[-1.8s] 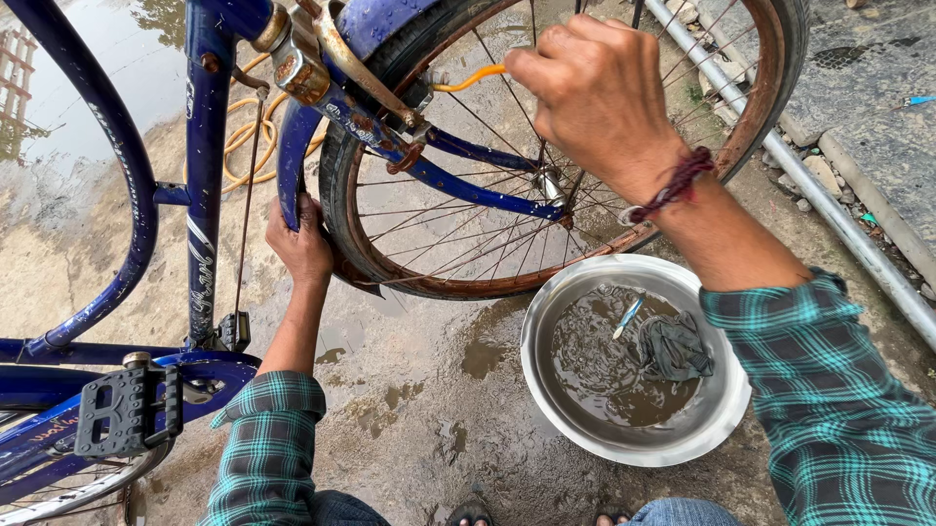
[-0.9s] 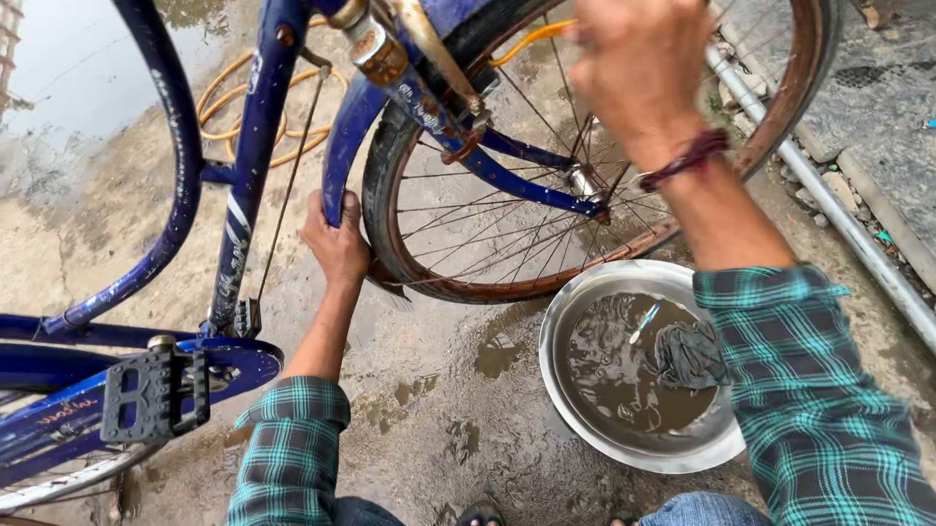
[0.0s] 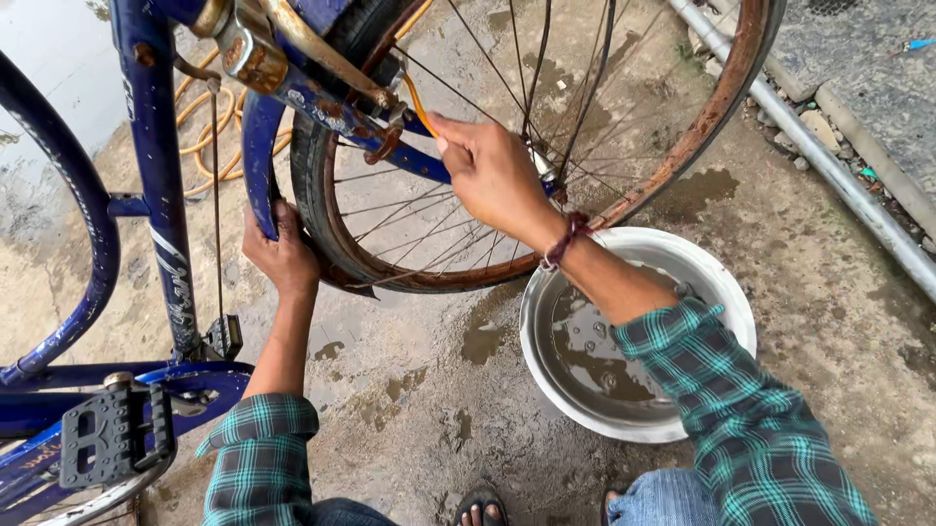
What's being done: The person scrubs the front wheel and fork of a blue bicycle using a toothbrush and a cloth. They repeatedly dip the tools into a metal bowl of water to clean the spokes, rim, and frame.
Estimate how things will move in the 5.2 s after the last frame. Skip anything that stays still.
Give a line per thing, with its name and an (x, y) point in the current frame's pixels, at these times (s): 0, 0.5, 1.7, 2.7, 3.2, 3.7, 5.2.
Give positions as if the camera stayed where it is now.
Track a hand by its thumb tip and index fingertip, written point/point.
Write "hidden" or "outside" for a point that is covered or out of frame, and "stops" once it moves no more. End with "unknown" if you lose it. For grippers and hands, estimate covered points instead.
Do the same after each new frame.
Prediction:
orange toothbrush: (420, 105) (434, 103) (457, 110) (503, 115) (611, 264) (635, 333) (631, 340)
blue bicycle: (263, 183) (271, 183) (251, 203) (241, 210) (248, 204) (240, 200) (233, 209)
left hand: (280, 197)/(285, 201) (286, 196)/(293, 204) (297, 198)/(290, 215) (307, 189)/(291, 194) (324, 194)/(312, 199) (298, 183)/(311, 199) (366, 252)/(342, 238)
right hand: (445, 134)/(427, 107) (465, 145)/(449, 114) (485, 115)/(468, 108) (518, 108)/(508, 113) (624, 290)/(629, 294) (640, 342)/(644, 347) (315, 274)/(343, 191)

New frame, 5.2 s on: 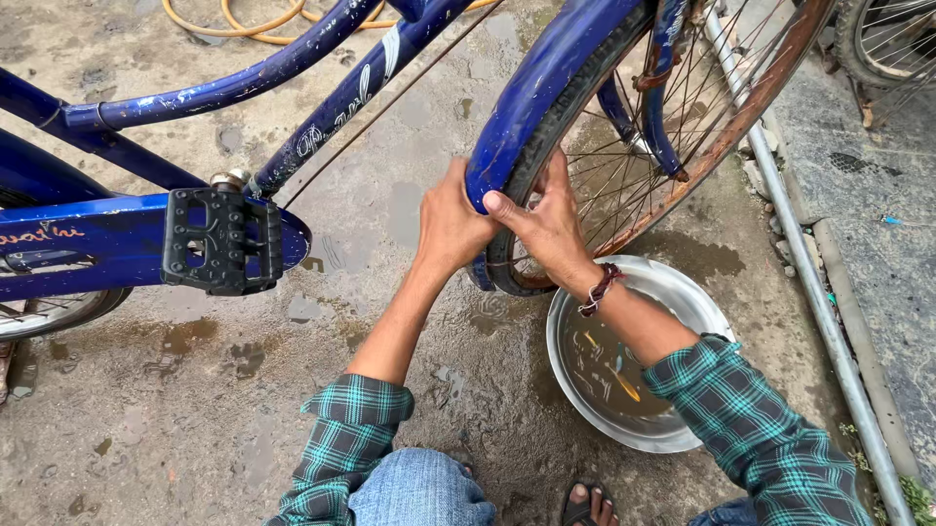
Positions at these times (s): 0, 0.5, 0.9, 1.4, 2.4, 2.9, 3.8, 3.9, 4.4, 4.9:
dark grey cloth: (683, 357) (683, 357) (683, 357) hidden hidden (674, 360) (677, 360) (667, 369) (685, 389) outside
blue bicycle: (409, 88) (412, 105) (412, 88) (411, 89) (405, 102) (417, 88) (442, 80) (447, 84) (446, 100) (464, 59)
left hand: (505, 201)/(479, 175) (507, 196)/(484, 169) (522, 207)/(474, 153) (510, 193)/(493, 163) (525, 192)/(481, 123) (535, 197)/(499, 173) (567, 156)/(503, 132) (568, 163)/(506, 131) (545, 144)/(499, 53) (575, 95)/(518, 79)
right hand: (483, 198)/(529, 134) (493, 190)/(521, 153) (499, 170)/(516, 132) (502, 163)/(530, 131) (504, 167)/(537, 119) (626, 380)/(646, 349) (737, 360)/(706, 342) (726, 354)/(694, 338) (692, 362)/(685, 347) outside

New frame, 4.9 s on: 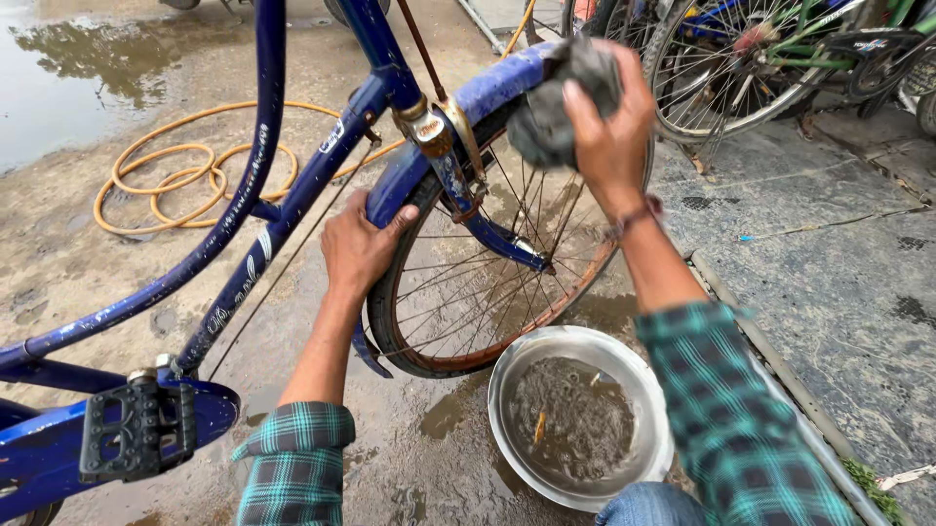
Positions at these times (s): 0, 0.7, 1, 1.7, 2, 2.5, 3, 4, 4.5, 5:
dark grey cloth: (563, 105) (500, 47) (475, 65) (487, 65) (474, 107) (590, 215) (464, 243) (502, 281) (638, 280) (579, 91)
blue bicycle: (329, 205) (320, 191) (335, 176) (317, 199) (306, 210) (300, 205) (301, 196) (306, 205) (335, 175) (340, 169)
left hand: (421, 210)/(380, 206) (414, 212)/(378, 207) (415, 211)/(379, 204) (417, 217)/(376, 204) (412, 210)/(372, 202) (410, 207)/(369, 196) (412, 201)/(371, 191) (417, 198)/(373, 187) (418, 188)/(375, 187) (417, 188)/(371, 182)
right hand: (564, 89)/(572, 65) (520, 22)/(528, 61) (468, 79)/(478, 80) (469, 51)/(484, 76) (474, 133)/(474, 123) (594, 189)/(591, 176) (451, 228)/(496, 170) (513, 271)/(519, 232) (677, 241)/(662, 237) (590, 80)/(643, 49)

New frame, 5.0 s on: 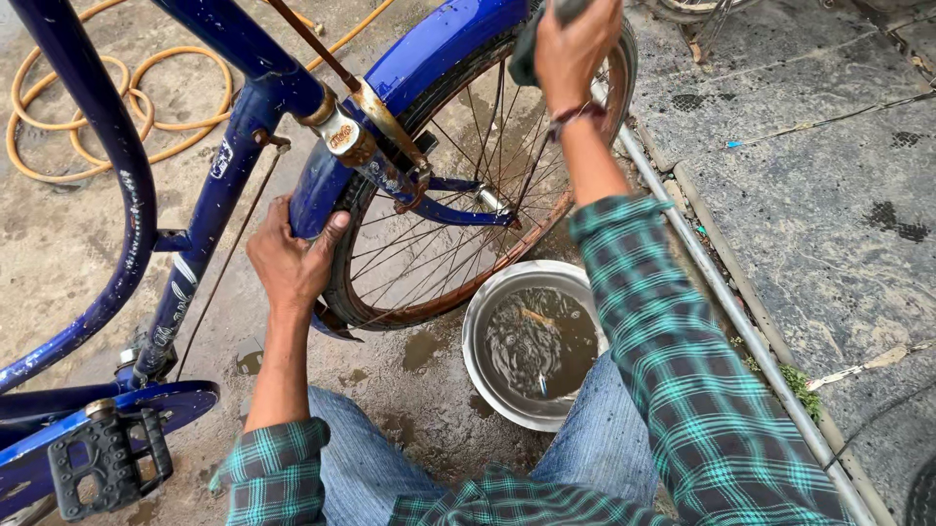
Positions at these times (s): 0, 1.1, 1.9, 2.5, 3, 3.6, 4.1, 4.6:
orange toothbrush: (537, 317) (537, 317) (537, 317) (537, 317) (537, 317) (538, 310) (523, 250) (548, 301)
dark grey cloth: (538, 41) (535, 293) (448, 223) (510, 246) (599, 308) (581, 317) stops
blue bicycle: (263, 205) (252, 224) (265, 226) (269, 240) (282, 260) (281, 217) (278, 186) (362, 205)
left hand: (352, 215)/(306, 202) (353, 214)/(309, 209) (354, 208)/(310, 206) (356, 203)/(314, 200) (355, 211)/(313, 199) (352, 208)/(309, 193) (344, 196)/(299, 177) (300, 231)/(272, 208)
right hand: (552, 24)/outside (582, 255)/(547, 243) (419, 228)/(456, 186) (503, 246)/(524, 224) (568, 304)/(592, 288) (539, 329)/(539, 333) (587, 270)/(582, 249) (543, 333)/(542, 330)

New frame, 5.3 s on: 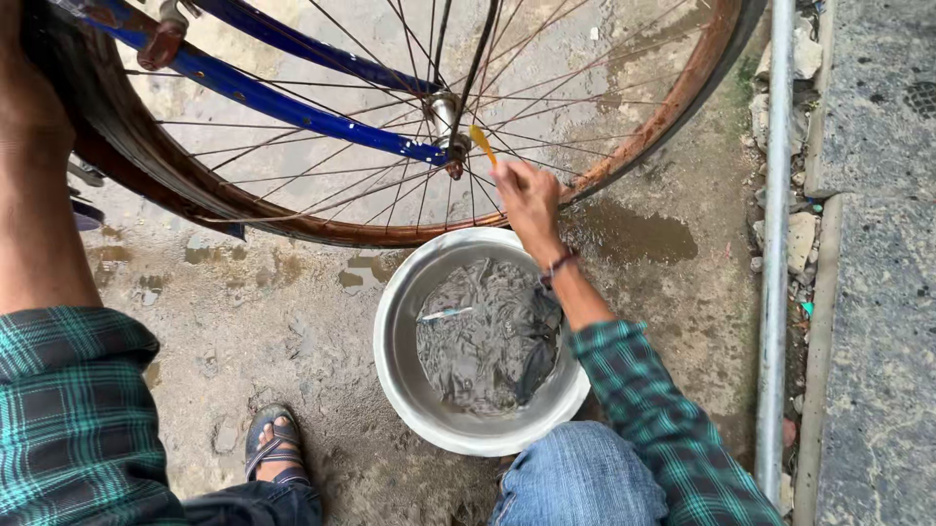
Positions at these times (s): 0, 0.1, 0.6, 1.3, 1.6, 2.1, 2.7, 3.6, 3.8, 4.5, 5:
orange toothbrush: (487, 149) (477, 138) (492, 148) (484, 331) (549, 183) (502, 134) (550, 211) (512, 148) (506, 129) (529, 179) (510, 157)
blue bicycle: (249, 95) (251, 86) (267, 96) (290, 92) (301, 96) (299, 78) (292, 84) (260, 71) (266, 57) (275, 67) (267, 79)
left hand: (2, 3)/outside outside (29, 54)/(76, 36) (54, 52)/(100, 50) (71, 56)/(108, 59) (73, 37)/(92, 52) (46, 11)/(99, 17) outside outside outside/(42, 13) outside
right hand: (501, 168)/(498, 183) (493, 165)/(489, 182) (506, 166)/(506, 194) (500, 328)/(520, 329) (559, 194)/(573, 209) (541, 156)/(560, 168) (555, 225)/(561, 245) (527, 160)/(536, 183) (532, 144)/(550, 156) (536, 200)/(554, 229) (530, 198)/(527, 217)

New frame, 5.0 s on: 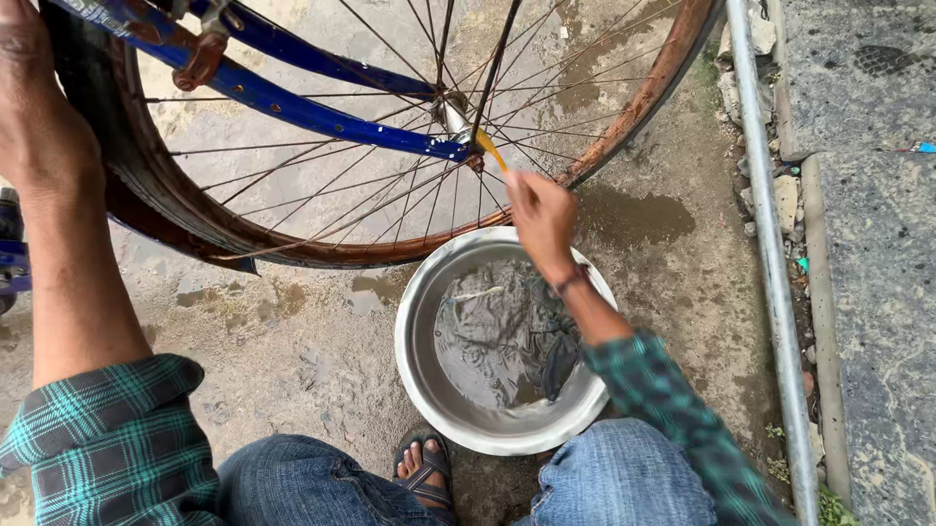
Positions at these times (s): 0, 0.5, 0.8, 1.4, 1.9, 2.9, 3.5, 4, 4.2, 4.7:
orange toothbrush: (493, 152) (474, 146) (473, 151) (743, 70) (658, 141) (499, 340) (484, 131) (533, 200) (494, 311) (496, 172)
blue bicycle: (263, 102) (243, 87) (244, 84) (249, 79) (257, 72) (282, 96) (280, 100) (277, 104) (261, 89) (253, 92)
left hand: (18, 44)/outside outside (4, 34)/outside (48, 31)/(34, 12) (55, 7)/(52, 9) (55, 58)/(91, 87) unknown
right hand: (517, 187)/(516, 206) (465, 183)/(458, 203) (474, 185)/(459, 205) (744, 44)/(703, 71) (677, 105)/(652, 95) (528, 345)/(520, 332) (520, 165)/(522, 155) (542, 213)/(545, 214) (524, 324)/(530, 327) (501, 169)/(502, 189)

